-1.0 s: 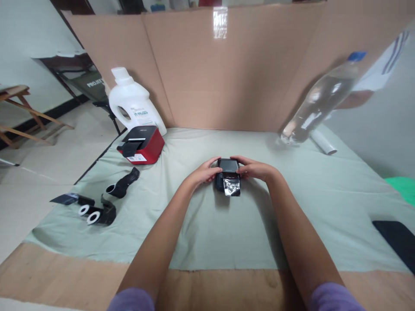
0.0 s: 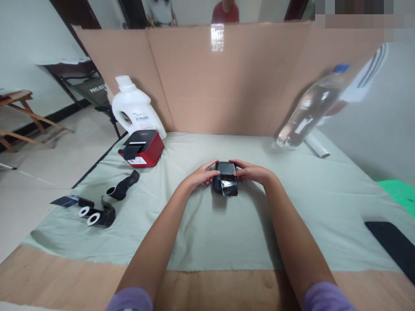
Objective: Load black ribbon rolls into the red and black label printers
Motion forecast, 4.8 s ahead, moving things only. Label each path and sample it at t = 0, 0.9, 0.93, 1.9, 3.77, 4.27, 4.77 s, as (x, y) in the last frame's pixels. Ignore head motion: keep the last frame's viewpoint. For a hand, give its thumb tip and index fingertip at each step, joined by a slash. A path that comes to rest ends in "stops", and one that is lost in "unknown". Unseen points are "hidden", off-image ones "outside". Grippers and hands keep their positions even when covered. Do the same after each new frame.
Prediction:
small black label printer: (225, 177) (225, 177) (225, 177) (286, 153) (307, 164) stops
red label printer: (143, 149) (143, 149) (143, 149) (143, 149) (157, 145) (228, 169) (227, 170)
right hand: (235, 174)/(227, 163) (221, 173)/(225, 163) (217, 174)/(224, 162) (272, 160)/(292, 148) (159, 161)/(172, 139) (231, 190)/(243, 169) (232, 192)/(240, 170)

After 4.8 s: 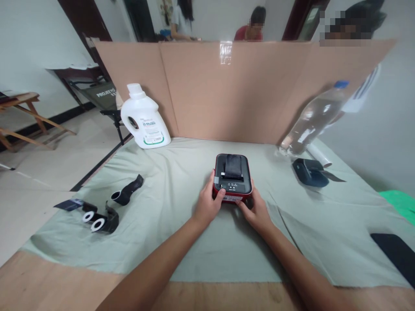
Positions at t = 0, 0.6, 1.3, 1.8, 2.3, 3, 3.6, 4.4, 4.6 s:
left hand: (223, 188)/(214, 170) (222, 187)/(214, 168) (213, 177)/(215, 178) (219, 178)/(210, 183) stops

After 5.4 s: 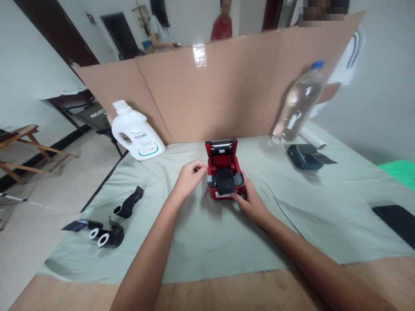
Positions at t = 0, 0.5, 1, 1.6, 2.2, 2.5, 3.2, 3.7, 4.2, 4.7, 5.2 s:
black ribbon roll: (224, 175) (224, 173) (177, 154) (166, 160) (164, 162) (162, 168) (159, 169) (109, 195) (116, 198) stops
black ribbon roll: (95, 232) (95, 232) (95, 232) (95, 232) (95, 232) (95, 232) (95, 232) (95, 232) (95, 232) (95, 232) (84, 231)
left hand: (208, 166)/(203, 175) (220, 173)/(222, 170) (183, 156)/(180, 153) (172, 160)/(169, 161) (168, 161)/(166, 160) (167, 169)/(164, 168) (162, 169)/(160, 166) (109, 194)/(102, 195) (90, 188)/(71, 190) (88, 219)/(76, 232) (83, 235)/(75, 238)

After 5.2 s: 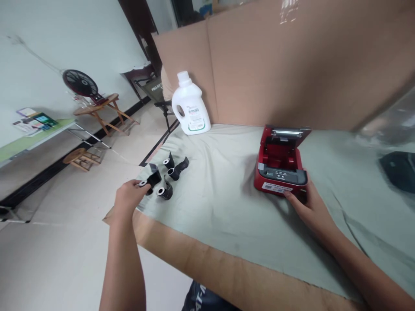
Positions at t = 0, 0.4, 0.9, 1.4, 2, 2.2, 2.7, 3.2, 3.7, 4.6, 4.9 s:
red label printer: (281, 167) (285, 164) (285, 164) (285, 164) (285, 164) (285, 164) (287, 164) (288, 165) (290, 166) (287, 166) (285, 166)
black ribbon roll: (149, 181) (237, 141) (288, 145) (296, 150) (281, 167) (286, 166) (284, 168) (285, 167) (291, 163) (291, 179) (287, 180)
left hand: (149, 184)/(144, 184) (239, 140)/(234, 138) (302, 149)/(297, 145) (300, 169)/(290, 140) (304, 192)/(296, 189) (303, 189)/(295, 189) (297, 190)/(295, 192) (296, 189)/(296, 191) (289, 164)/(292, 162) (307, 199)/(310, 199) (294, 194)/(300, 200)
right hand: (286, 190)/(299, 168) (308, 162)/(304, 137) (309, 150)/(292, 140) (301, 151)/(296, 147) (284, 162)/(279, 159) (286, 157)/(285, 163) (302, 129)/(303, 137) (303, 133)/(308, 142) (303, 133)/(308, 141) (303, 160)/(300, 151) (302, 160)/(299, 148)

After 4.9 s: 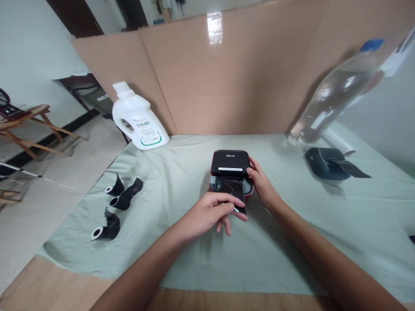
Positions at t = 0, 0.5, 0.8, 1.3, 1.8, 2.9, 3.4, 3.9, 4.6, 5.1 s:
left hand: (237, 205)/(245, 209) (236, 208)/(245, 210) (234, 208)/(244, 211) (234, 207)/(243, 209) (215, 175)/(215, 170) stops

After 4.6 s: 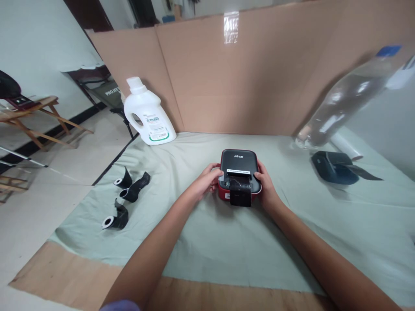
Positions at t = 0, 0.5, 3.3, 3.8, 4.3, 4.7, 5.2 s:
small black label printer: (335, 168) (335, 168) (336, 169) (323, 164) (235, 178) (234, 179) (233, 181)
red label printer: (239, 175) (239, 176) (155, 150) stops
left hand: (224, 173)/(223, 168) (223, 171)/(223, 167) (307, 168)/(309, 156) (312, 157)/(307, 146) (227, 166)/(227, 158) (226, 170)/(228, 161) (224, 174)/(227, 165)
right hand: (254, 172)/(252, 157) (259, 170)/(253, 158) (325, 177)/(339, 171) (310, 173)/(322, 168) (224, 189)/(240, 170) (222, 193)/(241, 173) (222, 196)/(243, 173)

